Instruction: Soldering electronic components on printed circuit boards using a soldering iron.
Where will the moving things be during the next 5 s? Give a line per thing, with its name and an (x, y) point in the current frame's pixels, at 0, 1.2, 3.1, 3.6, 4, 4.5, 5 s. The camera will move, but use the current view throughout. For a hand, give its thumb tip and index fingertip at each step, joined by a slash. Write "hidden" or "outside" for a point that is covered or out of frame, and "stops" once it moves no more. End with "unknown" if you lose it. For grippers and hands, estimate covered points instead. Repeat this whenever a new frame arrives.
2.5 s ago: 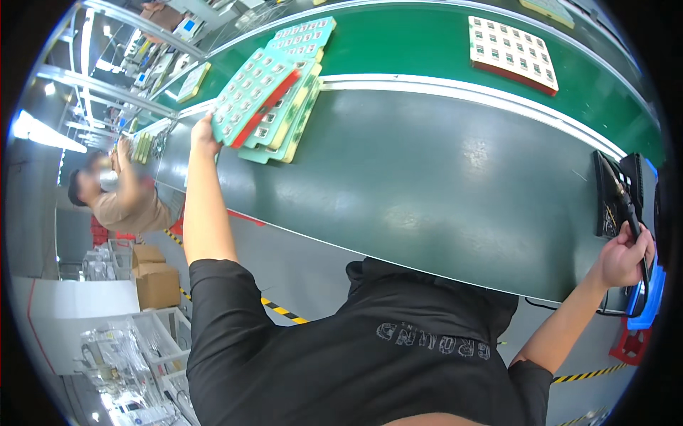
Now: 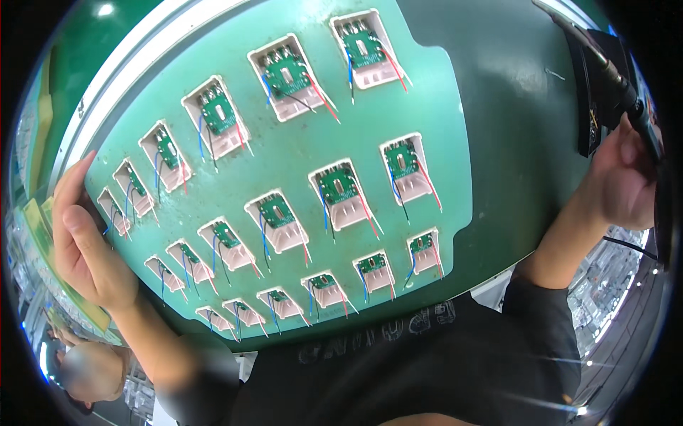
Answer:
soldering iron: (627, 98) (609, 87) hidden (608, 65) (609, 74) (614, 87) (614, 59)
green cover plate with cutouts: (283, 186) (273, 190) (286, 168) (304, 172) (279, 191) (275, 194) (28, 280)
white and red circuit board tray: (280, 213) (289, 221) (272, 164) (314, 162) stops
left hand: (63, 208)/(83, 159) (84, 201)/(94, 161) (91, 171)/(107, 150) (104, 156)/(123, 143) (71, 189)/(99, 199) (124, 341)/(155, 324) (85, 383)/(69, 362)

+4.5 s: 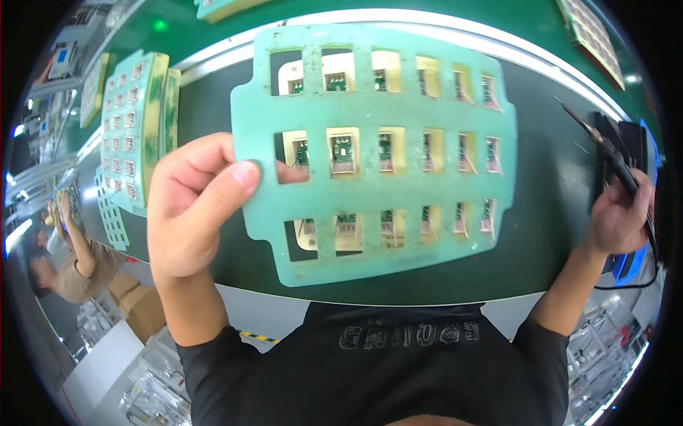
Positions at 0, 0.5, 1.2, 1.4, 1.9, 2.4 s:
soldering iron: (613, 160) (618, 139) (615, 135) (644, 175) hidden (648, 180)
green cover plate with cutouts: (374, 152) (120, 109) (111, 214) stops
white and red circuit board tray: (395, 151) (395, 151) (395, 151) (385, 128) (521, 21) (536, 3)
left hand: (252, 158)/(276, 169) (88, 229)/(92, 201) (134, 246)/(97, 238) (349, 242)/(256, 140) (516, 68)/outside (158, 38)/(132, 34)
right hand: (644, 192)/(636, 179) (641, 160)/(637, 150) (641, 151)/(639, 143) unknown

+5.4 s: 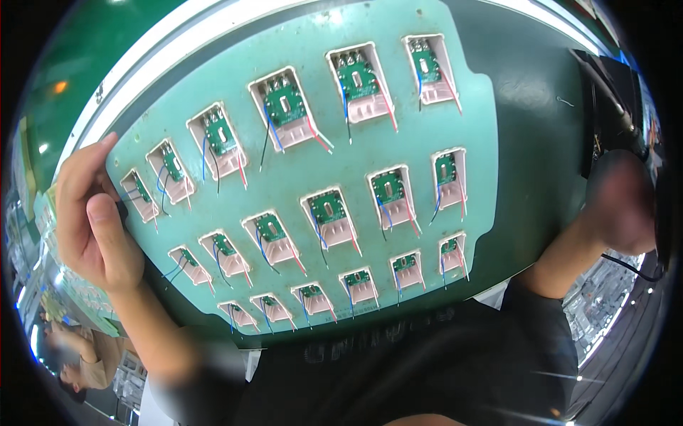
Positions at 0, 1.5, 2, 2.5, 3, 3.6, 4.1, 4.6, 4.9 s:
soldering iron: (638, 144) (604, 262) (582, 256) (551, 257) (544, 253) (552, 259) (540, 256) (547, 259) (534, 255)
circuit board tray with green cover: (304, 197) (315, 175) (347, 170) (305, 179) (305, 184) (304, 185) (301, 183) stops
left hand: (91, 195)/(99, 139) (114, 160)/(110, 113) (118, 162)/(120, 94) (102, 175)/(103, 118) (104, 170)/(106, 119) stops

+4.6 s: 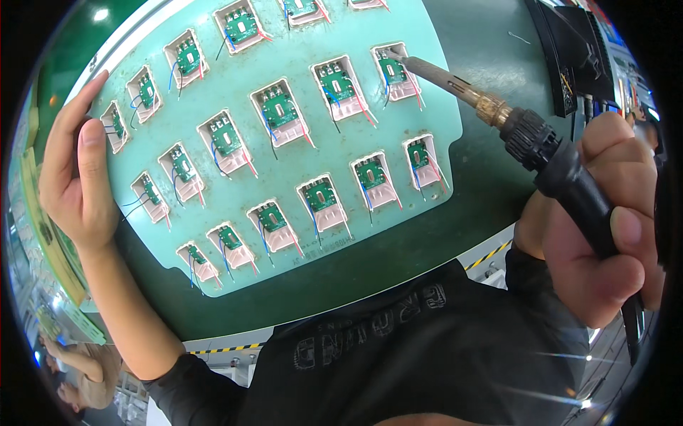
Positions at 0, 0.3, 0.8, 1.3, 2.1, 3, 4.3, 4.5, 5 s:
soldering iron: (530, 141) (513, 135) (519, 141) (510, 133) (525, 133) (558, 161) (527, 138) (560, 147) (520, 181)
circuit board tray with green cover: (261, 126) (257, 126) (252, 127) (250, 127) (243, 130) (275, 109) stops
right hand: (624, 315)/(625, 224) (623, 316)/(619, 221) (622, 311)/(613, 221) (620, 303)/(607, 216) (629, 303)/(609, 223) (634, 301)/(643, 248) (626, 311)/(634, 234) (638, 309)/(646, 230) (604, 349)/(623, 268)

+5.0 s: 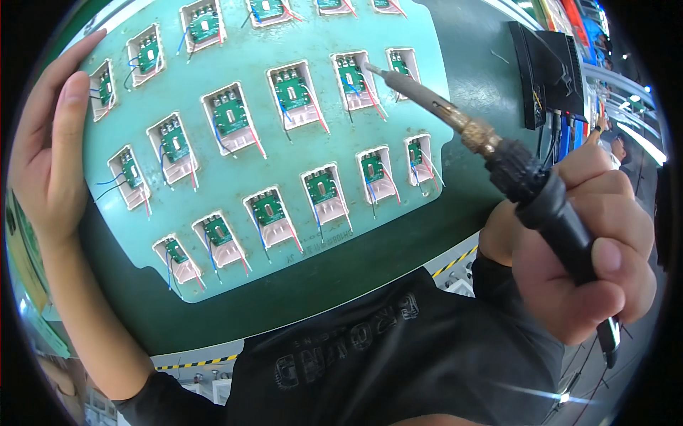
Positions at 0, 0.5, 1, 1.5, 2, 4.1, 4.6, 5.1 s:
soldering iron: (516, 173) (475, 153) (483, 160) (468, 156) (460, 159) hidden hidden (558, 41)
circuit board tray with green cover: (265, 109) (275, 101) (273, 102) (270, 102) (263, 104) (211, 137) (253, 144) (265, 151)
left hand: (77, 91)/(90, 50) (75, 93)/(90, 48) (77, 89)/(93, 44) (82, 82)/(97, 43) (82, 79)/(97, 41) (62, 95)/(74, 69) stops
right hand: (606, 299)/(609, 231) (576, 322)/(584, 246) (573, 330)/(584, 250) (566, 337)/(581, 250) (563, 343)/(587, 249) unknown

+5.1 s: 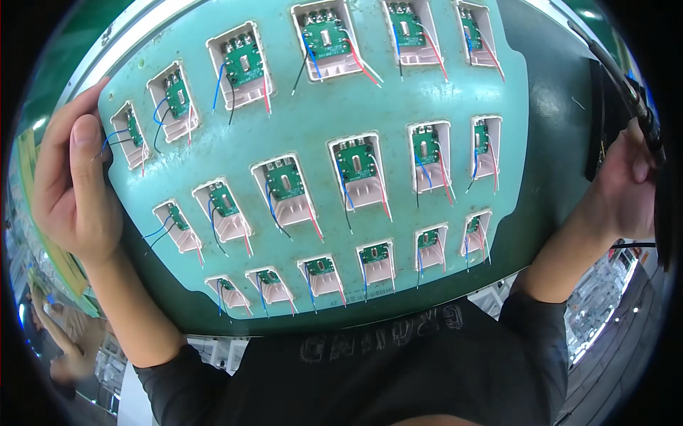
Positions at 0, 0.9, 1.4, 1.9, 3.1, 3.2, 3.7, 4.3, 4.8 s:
soldering iron: (637, 106) (639, 116) (640, 121) (633, 105) (368, 255) (349, 241) (384, 253) (401, 248) (382, 246)
circuit board tray with green cover: (320, 176) (327, 171) (329, 170) (325, 170) (264, 234) (257, 235) (254, 240) (258, 240) (278, 231)
left hand: (86, 119)/(96, 81) (94, 115)/(104, 88) (95, 113)/(103, 88) (98, 110)/(106, 82) (117, 112)/(128, 107) (119, 115)/(124, 115) (122, 120)/(123, 129) (123, 120)/(124, 128) (128, 114)/(131, 107)

